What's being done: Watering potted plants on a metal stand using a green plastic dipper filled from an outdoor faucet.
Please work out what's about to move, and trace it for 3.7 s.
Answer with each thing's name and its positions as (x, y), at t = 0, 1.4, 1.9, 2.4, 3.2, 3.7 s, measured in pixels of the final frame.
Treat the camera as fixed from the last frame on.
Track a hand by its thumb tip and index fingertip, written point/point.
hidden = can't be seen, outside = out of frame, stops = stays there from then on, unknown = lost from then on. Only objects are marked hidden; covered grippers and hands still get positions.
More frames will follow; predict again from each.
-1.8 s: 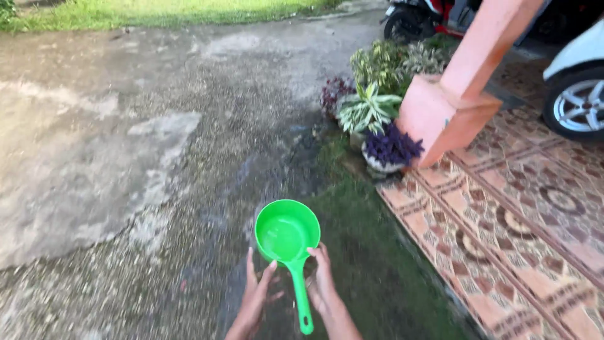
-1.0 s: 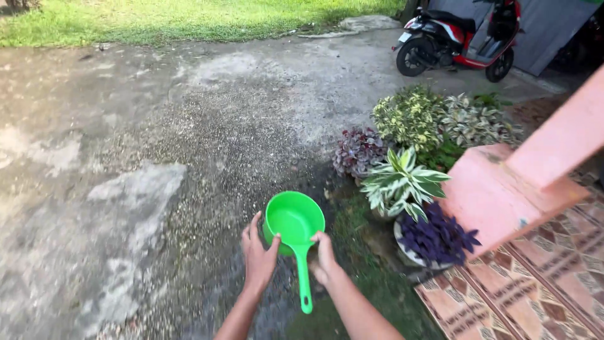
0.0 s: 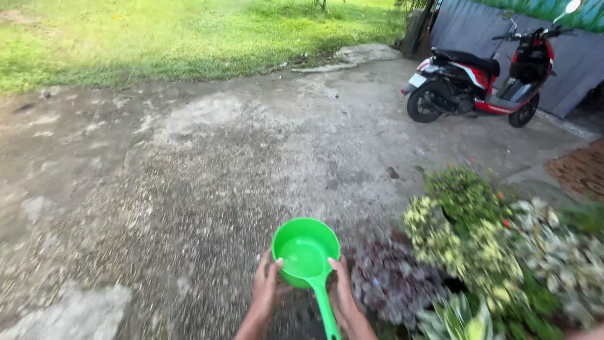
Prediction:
green plastic dipper: (306, 252) (339, 69) (359, 41) (378, 26) (387, 9) (387, 4)
left hand: (278, 260)/(270, 249) (327, 68)/(323, 73) (351, 34)/(347, 40) (370, 23)/(367, 28) (381, 4)/(378, 10) (387, 1)/(380, 5)
right hand: (331, 258)/(328, 253) (349, 66)/(350, 71) (366, 41)/(367, 46) (385, 25)/(385, 28) (393, 9)/(392, 12) (393, 5)/(392, 8)

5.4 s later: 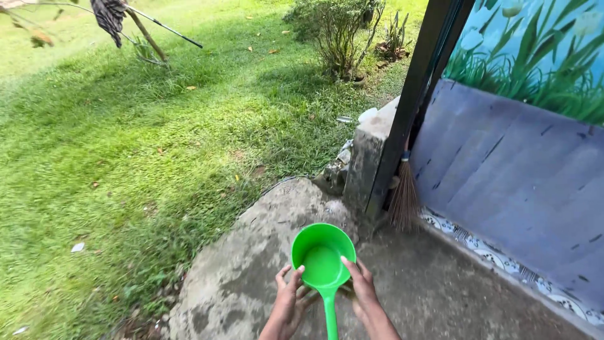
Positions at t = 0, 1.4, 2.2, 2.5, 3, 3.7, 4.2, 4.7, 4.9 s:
green plastic dipper: (324, 257) (324, 179) (333, 161) (334, 158) stops
left hand: (301, 270)/(290, 266) (330, 190)/(312, 187) (338, 169)/(322, 169) (339, 166)/(323, 165) stops
right hand: (346, 261)/(341, 257) (354, 155)/(353, 164) (350, 148)/(351, 152) (348, 148)/(351, 150) (349, 149)/(352, 152) (349, 149)/(352, 151) (350, 150)/(348, 155) (349, 150)/(347, 151) (348, 149)/(348, 150)

